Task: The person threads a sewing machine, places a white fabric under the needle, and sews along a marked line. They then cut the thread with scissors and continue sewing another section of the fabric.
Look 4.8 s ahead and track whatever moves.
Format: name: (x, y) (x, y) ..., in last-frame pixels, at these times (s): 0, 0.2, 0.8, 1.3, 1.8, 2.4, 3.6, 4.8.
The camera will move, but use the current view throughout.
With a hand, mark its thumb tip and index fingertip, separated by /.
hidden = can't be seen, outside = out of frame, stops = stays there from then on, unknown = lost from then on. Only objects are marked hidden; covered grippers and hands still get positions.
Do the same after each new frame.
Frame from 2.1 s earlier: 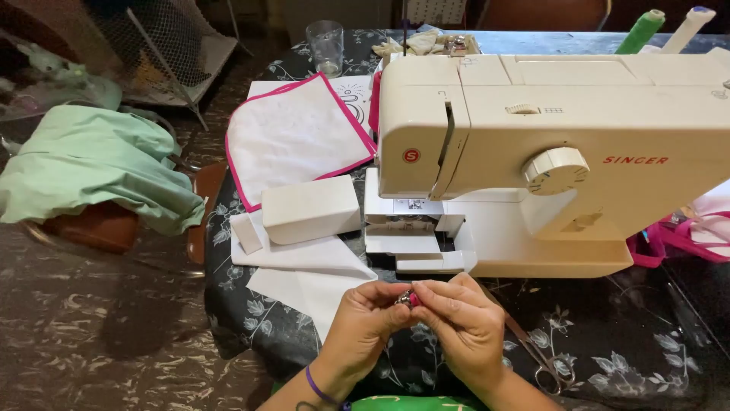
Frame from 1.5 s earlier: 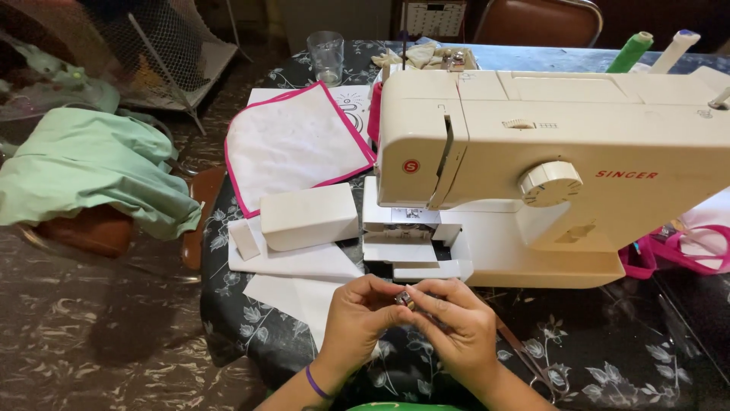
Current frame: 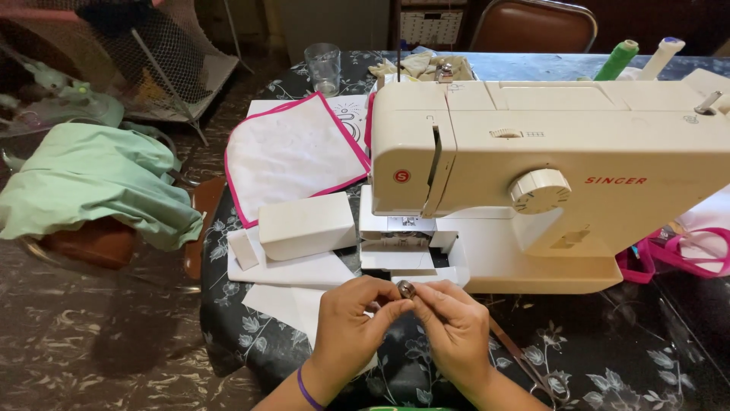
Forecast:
small metal bobbin case: (406, 289) (402, 270) hidden hidden hidden hidden hidden hidden
left hand: (411, 301)/(401, 304) (401, 280)/(396, 281) (401, 240)/(403, 251) (405, 238)/(407, 254) (407, 238)/(409, 248) (407, 239)/(406, 249) (402, 240)/(395, 244) (405, 238)/(405, 269)
right hand: (413, 299)/(408, 285) (408, 292)/(406, 269) (396, 279)/(414, 237) (412, 267)/(396, 284) (411, 270)/(408, 242) (411, 271)/(418, 234) (411, 290)/(403, 265) (510, 281)/(508, 254)

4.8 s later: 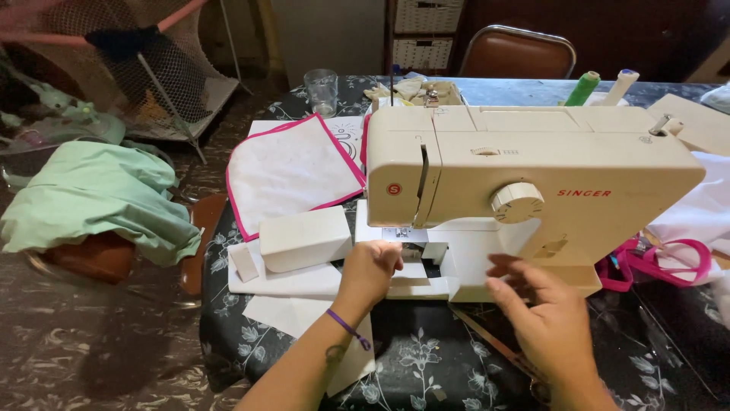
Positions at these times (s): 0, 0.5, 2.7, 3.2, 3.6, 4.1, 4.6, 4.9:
left hand: (395, 247)/(395, 276) (324, 217)/(342, 228) (376, 395)/(349, 395) (365, 235)/(357, 257) (358, 213)/(368, 221) (369, 242)/(364, 262) (377, 235)/(372, 255) (376, 235)/(369, 255)
right hand: (491, 284)/(489, 260) (716, 203)/(695, 203) (381, 337)/(379, 324) (436, 233)/(434, 241) (446, 230)/(445, 244) (439, 234)/(444, 254) (443, 226)/(436, 213) (444, 225)/(439, 212)

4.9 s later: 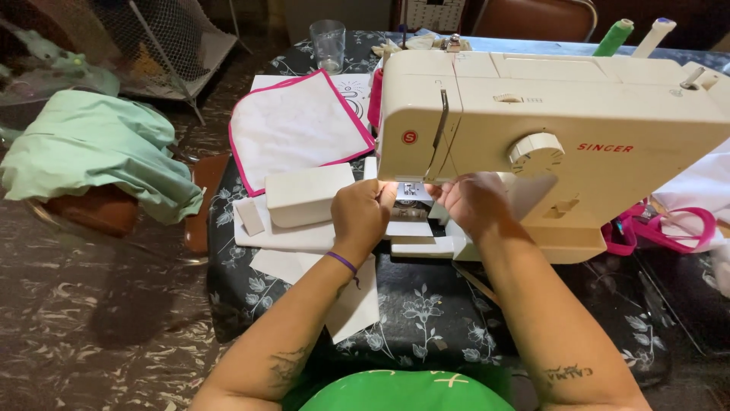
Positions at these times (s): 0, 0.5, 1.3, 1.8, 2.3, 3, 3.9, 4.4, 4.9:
pink sewing thread: (412, 186) (424, 196) (419, 216) (407, 258) (409, 268) (410, 273) (409, 185) hidden hidden
left hand: (390, 185)/(383, 206) (416, 202)/(396, 219) (403, 240)/(393, 248) (409, 263)/(393, 273) (399, 260)/(401, 265) (392, 261)/(396, 263) (391, 183)/(387, 174) (402, 181)/(395, 178) (404, 183)/(393, 182)
right hand: (456, 181)/(451, 169) (444, 181)/(441, 177) (433, 189)/(427, 190) (409, 234)/(397, 229) (419, 276)/(416, 280) (425, 288)/(420, 285) (419, 185)/(422, 196) (426, 194)/(425, 205) (426, 192)/(425, 207)

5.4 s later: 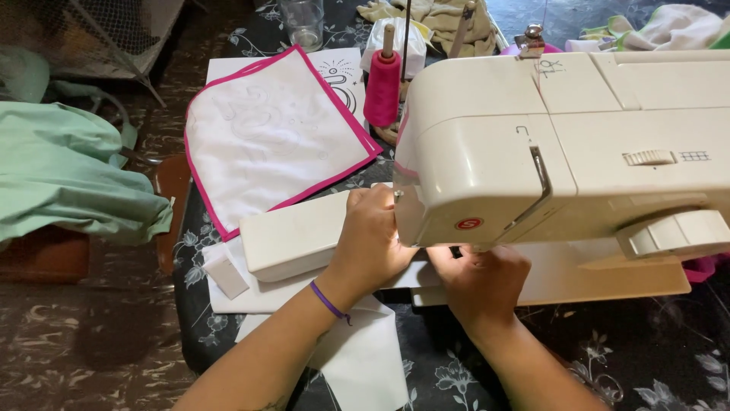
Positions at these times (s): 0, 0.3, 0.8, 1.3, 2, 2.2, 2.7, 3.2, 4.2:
left hand: (426, 229)/(410, 229) (426, 228)/(410, 228) (433, 230)/(416, 222) (427, 232)/(417, 215) (410, 230)/(402, 231) (404, 231)/(396, 235) (424, 231)/(409, 234) (433, 232)/(423, 217) (419, 229)/(412, 228)

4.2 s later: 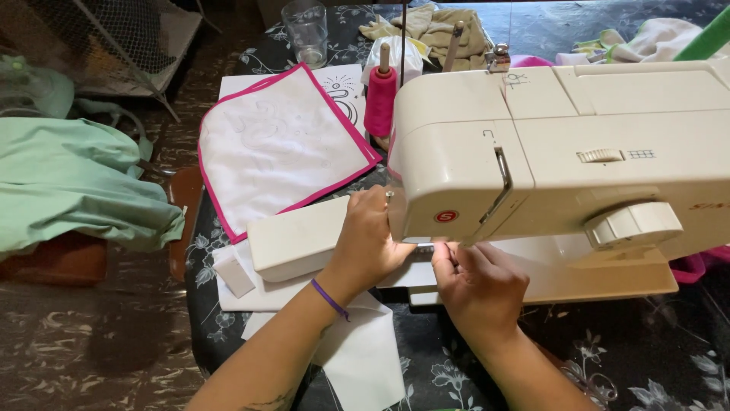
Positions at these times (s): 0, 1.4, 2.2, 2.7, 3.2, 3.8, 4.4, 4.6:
pink sewing thread: hidden (369, 202) (315, 194) (311, 193) (308, 256) (385, 327) (384, 317) (373, 312)
left hand: (413, 229)/(406, 227) (340, 188)/(347, 181) (256, 166)/(262, 162) (252, 165)/(257, 161) (238, 263)/(243, 256) (337, 356)/(342, 336) (333, 328)/(326, 315) (316, 324)/(299, 308)
right hand: (448, 239)/(459, 270) (435, 245)/(441, 256) (418, 257)/(428, 264) (442, 292)/(458, 289) outside outside outside outside

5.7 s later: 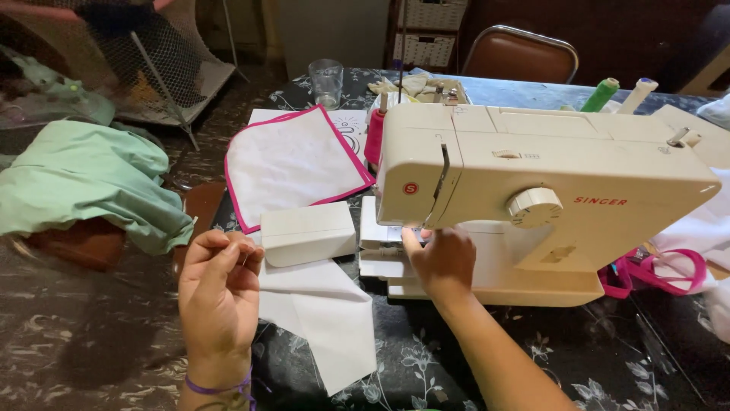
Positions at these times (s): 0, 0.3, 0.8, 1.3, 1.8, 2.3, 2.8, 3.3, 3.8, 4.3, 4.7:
pink sewing thread: (314, 234) (319, 238) (343, 266) (354, 267) (402, 241) (407, 254) (368, 215) (352, 190) (332, 199) hidden hidden
white hinged bobbin cover: (383, 267) (383, 267) (383, 267) (383, 267) (383, 267) (383, 267) (383, 267) (381, 267) (385, 253) stops
left hand: (235, 246)/(226, 243) (240, 252)/(233, 249) (304, 272)/(301, 270) (345, 249)/(342, 241) (402, 244)/(390, 259) (407, 255)/(406, 264) (346, 205)/(344, 216) (327, 159)/(328, 163) (294, 177)/(296, 180) (270, 182)/(250, 149) (286, 259)/(283, 215)
right hand: (411, 232)/(422, 245) (421, 234)/(433, 255) (386, 271)/(387, 276) (363, 297)/(364, 297) (369, 295)/(371, 292) (409, 260)/(409, 258) (392, 273)/(394, 263) (391, 270)/(400, 283) (401, 259)/(401, 245) (401, 256)/(407, 247) (392, 265)/(396, 256)

